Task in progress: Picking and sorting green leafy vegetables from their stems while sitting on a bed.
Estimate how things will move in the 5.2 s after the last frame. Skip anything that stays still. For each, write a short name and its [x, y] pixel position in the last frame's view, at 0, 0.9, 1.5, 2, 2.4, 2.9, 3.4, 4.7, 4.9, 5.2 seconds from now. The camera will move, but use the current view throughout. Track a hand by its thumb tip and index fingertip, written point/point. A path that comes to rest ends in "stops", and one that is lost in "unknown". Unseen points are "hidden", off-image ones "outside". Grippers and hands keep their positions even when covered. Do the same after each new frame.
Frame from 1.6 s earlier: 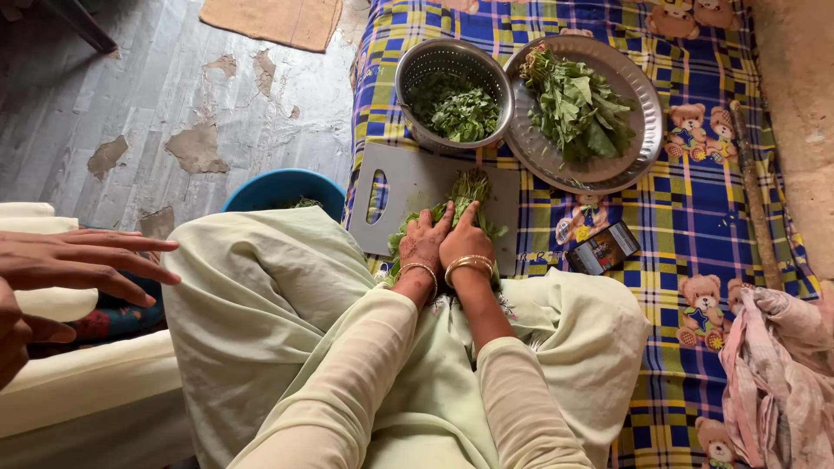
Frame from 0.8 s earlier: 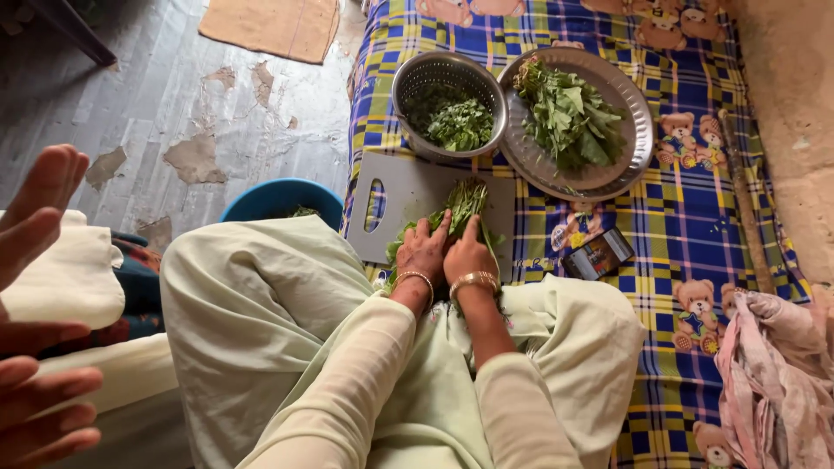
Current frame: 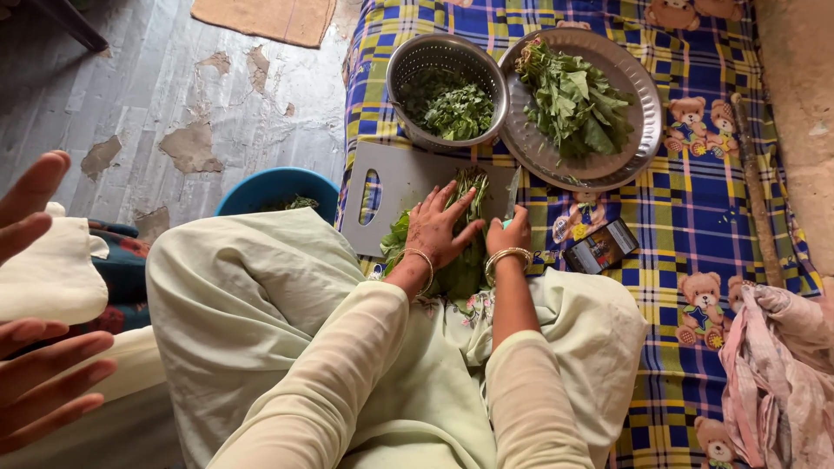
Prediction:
knife with teal handle: [511, 205] [500, 208] [495, 211] hidden hidden hidden hidden hidden hidden hidden
left hand: [479, 225]/[473, 187] [446, 208]/[437, 183] [440, 209]/[434, 189] [450, 205]/[451, 195] [440, 190]/[440, 185] [476, 225]/[459, 196] [465, 207]/[433, 203] [469, 214]/[436, 205] [459, 189]/[427, 199] [447, 187]/[422, 187]
right hand: [497, 218]/[517, 206] [503, 219]/[502, 207] [504, 221]/[502, 209] [480, 205]/[483, 198] [492, 200]/[495, 193] [477, 220]/[488, 213] [469, 214]/[467, 219] [468, 168]/[475, 170] [473, 168]/[482, 166] [484, 172]/[492, 167]

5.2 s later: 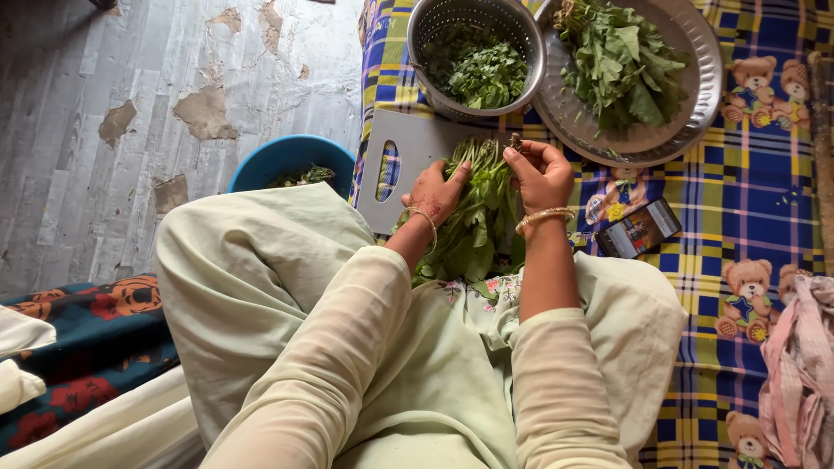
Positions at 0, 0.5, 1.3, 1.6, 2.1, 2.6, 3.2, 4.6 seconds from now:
spinach plant with root: [495, 190] [501, 186] [508, 187] [528, 173] [544, 162] [509, 171] [478, 152] [464, 156]
left hand: [469, 163]/[442, 163] [468, 208]/[460, 183] [475, 215]/[510, 160] [458, 201]/[487, 180] [450, 190]/[458, 184] [501, 164]/[505, 119] [427, 112]/[438, 114] [469, 176]/[449, 141]
right hand: [510, 149]/[518, 143] [534, 153]/[544, 143] [550, 149]/[559, 128] [574, 137]/[587, 115] [594, 121]/[609, 96] [519, 125]/[536, 81] [495, 200]/[508, 142] [480, 198]/[485, 193]

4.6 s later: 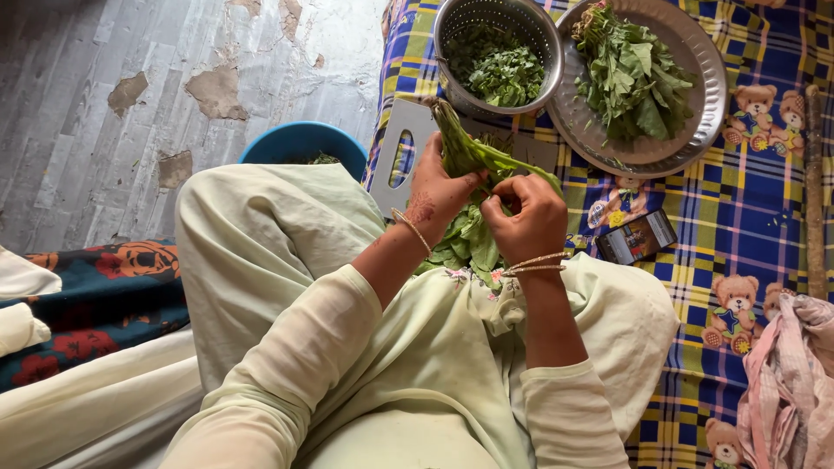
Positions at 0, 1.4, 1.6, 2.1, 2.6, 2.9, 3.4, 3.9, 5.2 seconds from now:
loose bunch of spinach leaves: [467, 228] [467, 228] [467, 228] [467, 228] [467, 228] [467, 228] [467, 228] [471, 205] [468, 233]
spinach plant with root: [480, 154] hidden hidden hidden hidden hidden hidden [477, 192] [476, 212]
small leaf scrap: hidden [505, 205] [509, 197] [513, 192] [477, 157] [446, 130] hidden hidden hidden
left hand: [482, 174]/[465, 138] [504, 208]/[496, 199] [503, 205]/[501, 198] [506, 201]/[504, 193] [469, 165]/[474, 160] [434, 150]/[435, 152] [450, 183]/[449, 185] [465, 173]/[452, 166] [464, 186]/[464, 171]
right hand: [493, 196]/[498, 192] [515, 198]/[516, 190] [521, 191]/[522, 185] [533, 186]/[534, 178] [500, 156]/[499, 149] [459, 122]/[460, 114] [351, 78]/[345, 69] [504, 169]/[523, 156] [479, 212]/[501, 180]

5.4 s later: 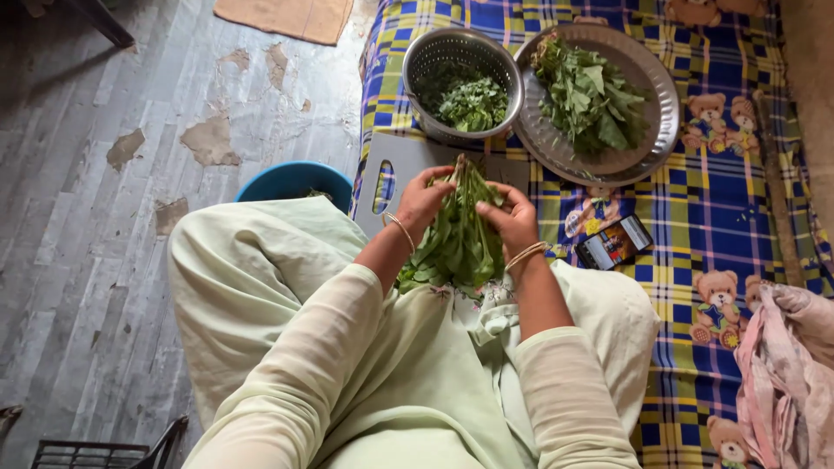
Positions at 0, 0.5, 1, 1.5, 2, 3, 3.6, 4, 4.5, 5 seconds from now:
spinach plant with root: [464, 219] [480, 212] [471, 224] [478, 226] [496, 221] [482, 218] [470, 211] [463, 216] [465, 220] [482, 221]
left hand: [453, 184]/[454, 171] [456, 174]/[465, 190] [456, 186]/[456, 197] [456, 191]/[455, 202] [399, 155]/[397, 166] [459, 195]/[457, 208] [448, 181]/[446, 190] [454, 190]/[452, 198] [461, 202]/[456, 199] [455, 194]/[454, 204]
right hand: [477, 208]/[485, 184] [501, 195]/[497, 176] [487, 202]/[478, 190] [486, 202]/[482, 190] [500, 203]/[504, 189] [487, 198]/[489, 189] [476, 205]/[477, 191] [465, 205]/[467, 190] [463, 210]/[469, 187] [485, 198]/[483, 191]

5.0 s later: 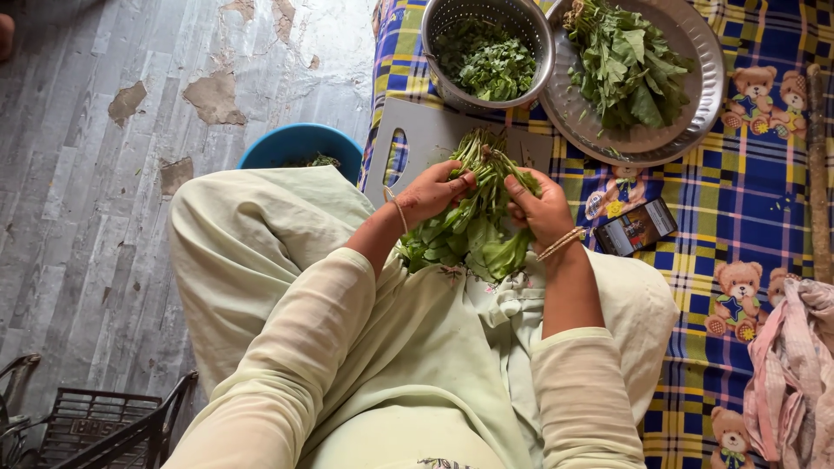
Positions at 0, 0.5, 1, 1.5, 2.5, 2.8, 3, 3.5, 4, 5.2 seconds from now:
spinach plant with root: [502, 206] [521, 204] [525, 182] [481, 202] [506, 187] [550, 193] [535, 183] [488, 192] [488, 190] [533, 179]
handful of plucked spinach leaves: hidden hidden [430, 169] [446, 172] [433, 181] [406, 162] [437, 177] [457, 173] [461, 178] [454, 174]
left hand: [474, 175]/[472, 186] [470, 180]/[464, 188] [454, 146]/[453, 164] [468, 169]/[465, 169] [450, 157]/[448, 169] [420, 114]/[409, 141] [464, 150]/[470, 158] [486, 174]/[489, 162] [485, 168]/[481, 179] [472, 155]/[462, 176]
right hand: [507, 182]/[505, 174] [530, 176]/[528, 180] [560, 159]/[538, 150] [467, 200]/[492, 155] [507, 182]/[504, 166] [550, 173]/[549, 160] [549, 164]/[543, 151] [506, 171]/[489, 157] [502, 184]/[499, 165] [540, 169]/[542, 169]

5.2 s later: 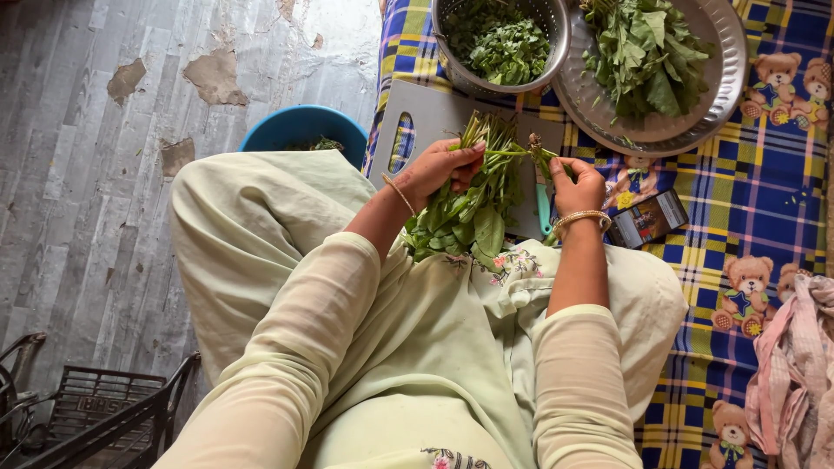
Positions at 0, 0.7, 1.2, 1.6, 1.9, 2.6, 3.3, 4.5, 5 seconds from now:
spinach plant with root: [545, 169] [542, 173] [563, 172] [535, 155] [501, 166] [507, 171] [505, 170] [508, 170] [540, 173]
handful of plucked spinach leaves: [464, 163] [464, 176] [444, 176] [451, 168] [466, 172] [473, 175] [471, 170] [469, 170] [456, 168]
left hand: [483, 143]/[472, 164] [485, 166]/[472, 186] [470, 153]/[462, 171] [474, 143]/[465, 157] [486, 151]/[486, 153] [483, 166]/[485, 168] [488, 157]/[494, 160] [487, 163]/[486, 167] [479, 147]/[482, 155]
right hand: [552, 159]/[553, 159] [543, 164]/[543, 165] [558, 169]/[562, 168] [537, 161]/[534, 155] [502, 161]/[504, 154] [514, 158]/[513, 158] [519, 161]/[515, 154] [519, 156]/[517, 159] [558, 159]/[551, 159]

